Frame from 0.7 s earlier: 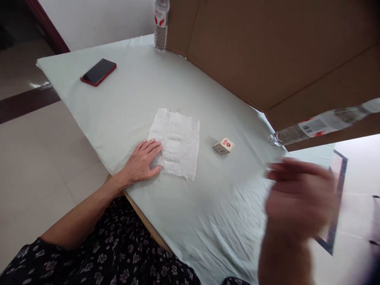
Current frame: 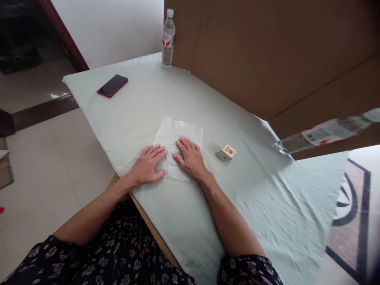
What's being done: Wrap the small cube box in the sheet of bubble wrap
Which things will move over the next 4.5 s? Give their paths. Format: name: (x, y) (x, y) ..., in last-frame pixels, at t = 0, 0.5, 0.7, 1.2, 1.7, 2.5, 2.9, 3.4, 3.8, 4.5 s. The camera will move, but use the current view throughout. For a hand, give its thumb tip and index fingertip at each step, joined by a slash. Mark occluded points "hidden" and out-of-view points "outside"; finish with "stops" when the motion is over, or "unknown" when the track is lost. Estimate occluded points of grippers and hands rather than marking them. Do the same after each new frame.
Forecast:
small cream cube box with red logo: (226, 153) (226, 153) (226, 153) (226, 153) (226, 153) (226, 153) (226, 153) (217, 150) (179, 151) (178, 151)
left hand: (163, 170)/(168, 152) (163, 170)/(167, 151) (163, 170)/(167, 150) (163, 170)/(168, 150) (164, 170)/(167, 150) (164, 169)/(167, 150) (163, 170)/(166, 149) (162, 155)/(169, 143) (161, 156)/(169, 145) (159, 157)/(170, 145)
right hand: (174, 154)/(176, 142) (174, 153)/(175, 142) (174, 153)/(176, 142) (174, 153)/(175, 142) (174, 152)/(176, 141) (173, 153)/(175, 141) (216, 150)/(226, 135) (210, 154)/(215, 141) (176, 157)/(173, 142) (177, 158)/(176, 144)

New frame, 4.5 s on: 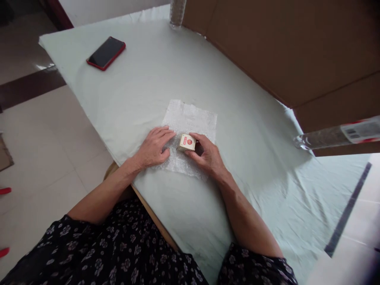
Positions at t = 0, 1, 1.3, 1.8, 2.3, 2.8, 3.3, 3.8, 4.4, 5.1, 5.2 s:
small cream cube box with red logo: (188, 143) (187, 143) (188, 143) (189, 143) (189, 142) (188, 147) (187, 151) (187, 151) (186, 152) (182, 154) (181, 154)
sheet of bubble wrap: (188, 138) (188, 138) (188, 138) (188, 131) (190, 128) (190, 131) (189, 135) stops
left hand: (165, 149)/(178, 135) (169, 162)/(176, 161) (174, 161)/(178, 162) (178, 146)/(178, 147) (182, 148)/(183, 146) (184, 146)/(182, 149) (185, 147)/(183, 151) (182, 147)/(181, 149) (183, 146)/(180, 148) (185, 146)/(180, 145) (183, 147)/(180, 143)
right hand: (186, 151)/(186, 134) (188, 154)/(189, 131) (189, 153)/(189, 132) (200, 158)/(199, 139) (196, 148)/(198, 150) (193, 151)/(195, 153) (192, 150)/(197, 154) (193, 151)/(197, 153) (193, 151)/(197, 154) (189, 154)/(184, 156) (186, 155)/(182, 157)

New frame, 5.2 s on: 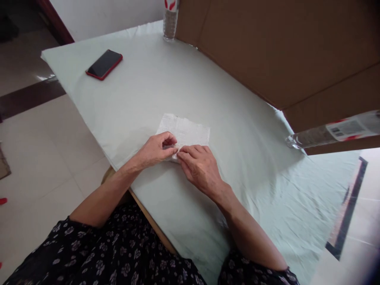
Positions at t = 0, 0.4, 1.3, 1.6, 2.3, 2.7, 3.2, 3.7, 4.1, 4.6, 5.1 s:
small cream cube box with red logo: (175, 156) hidden hidden hidden hidden hidden hidden (186, 154) (189, 157) hidden hidden
sheet of bubble wrap: (182, 138) (181, 137) (181, 136) (181, 136) (181, 137) (184, 136) (190, 135) (193, 144) (192, 142) (190, 139) (187, 136)
left hand: (177, 150)/(174, 146) (160, 146)/(160, 142) (167, 147)/(161, 146) (162, 145)/(158, 133) (161, 148)/(156, 134) (168, 144)/(165, 146) (176, 153)/(180, 152) (179, 152)/(182, 153) (182, 152)/(183, 153) (182, 153)/(183, 155) (182, 155)/(184, 145)
right hand: (180, 157)/(176, 159) (178, 157)/(174, 154) (177, 155)/(172, 152) (176, 155)/(172, 152) (177, 155)/(171, 152) (177, 155)/(171, 152) (183, 159)/(178, 160) (205, 163)/(210, 153) (196, 153)/(210, 137) (188, 148)/(200, 134) (189, 157)/(192, 136)

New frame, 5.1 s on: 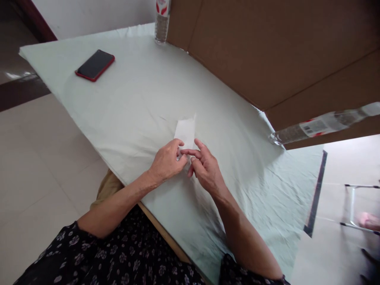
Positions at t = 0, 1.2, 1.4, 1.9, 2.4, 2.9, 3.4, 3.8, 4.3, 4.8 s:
small cream cube box with red logo: hidden hidden hidden hidden hidden (180, 163) (183, 159) (181, 155) (182, 152) (180, 150)
sheet of bubble wrap: (185, 138) (185, 140) (185, 140) (185, 141) (185, 150) (180, 163) (183, 156) (181, 150) (182, 147) (180, 146)
left hand: (182, 156)/(183, 147) (182, 155)/(188, 136) (182, 156)/(189, 148) (181, 155)/(187, 149) (180, 154)/(180, 136) (169, 162)/(179, 155) (179, 156)/(178, 152) (179, 144)/(173, 144) (179, 150)/(177, 143) (180, 145)/(177, 143)
right hand: (190, 158)/(190, 138) (191, 143)/(182, 141) (193, 141)/(186, 138) (184, 131)/(189, 133) (188, 146)/(185, 147) (186, 167)/(177, 162) (187, 155)/(180, 152) (179, 160)/(185, 135) (180, 154)/(187, 130) (181, 148)/(184, 133)

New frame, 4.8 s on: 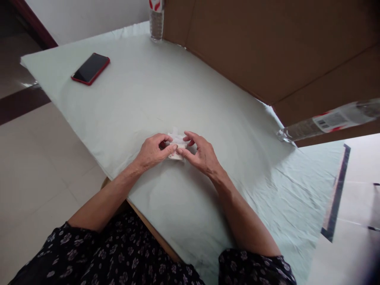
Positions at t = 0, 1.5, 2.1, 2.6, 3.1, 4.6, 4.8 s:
small cream cube box with red logo: (176, 150) (176, 151) (177, 153) (177, 154) (177, 154) (183, 144) (188, 141)
sheet of bubble wrap: (176, 146) (176, 149) (177, 149) (177, 152) (177, 153) (181, 144) (186, 141)
left hand: (175, 145)/(173, 143) (175, 145)/(173, 141) (175, 148)/(172, 131) (175, 150)/(174, 129) (175, 145)/(175, 132) (165, 144)/(168, 130) (163, 145)/(168, 134)
right hand: (177, 149)/(181, 133) (180, 138)/(182, 143) (177, 149)/(178, 134) (178, 137)/(179, 138) (178, 144)/(175, 146) (181, 153)/(183, 132) (185, 149)/(189, 129)

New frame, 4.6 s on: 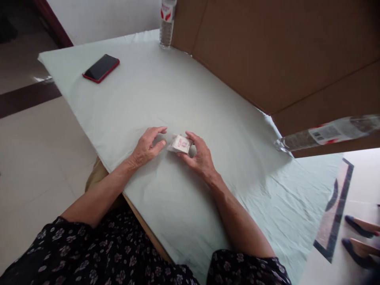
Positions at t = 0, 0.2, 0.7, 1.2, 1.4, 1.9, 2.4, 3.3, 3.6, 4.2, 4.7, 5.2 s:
small cream cube box with red logo: (181, 144) (186, 142) (184, 146) (176, 160) (173, 159) (175, 159) (172, 159) (165, 168) (168, 168) (172, 155) (180, 149) (180, 149)
sheet of bubble wrap: (179, 144) (184, 142) (183, 146) (176, 161) (173, 160) (175, 159) (174, 158) (173, 157) (173, 156) (183, 146) (184, 137) (179, 147)
left hand: (164, 143)/(168, 130) (162, 143)/(168, 134) (162, 144)/(167, 133) (166, 162)/(172, 138) (171, 169)/(176, 141) (168, 165)/(177, 141) (165, 164)/(176, 138) (174, 147)/(177, 145) (174, 139)/(178, 138) (170, 139)/(172, 135) (166, 128)/(168, 119) (154, 143)/(152, 152)
right hand: (178, 153)/(182, 132) (182, 149)/(188, 131) (182, 155)/(189, 131) (183, 166)/(184, 150) (180, 163)/(178, 157) (182, 153)/(178, 155) (187, 139)/(184, 145) (187, 145)/(192, 151) (185, 145)/(187, 151) (198, 137)/(194, 142) (207, 135)/(209, 129) (186, 171)/(180, 171)

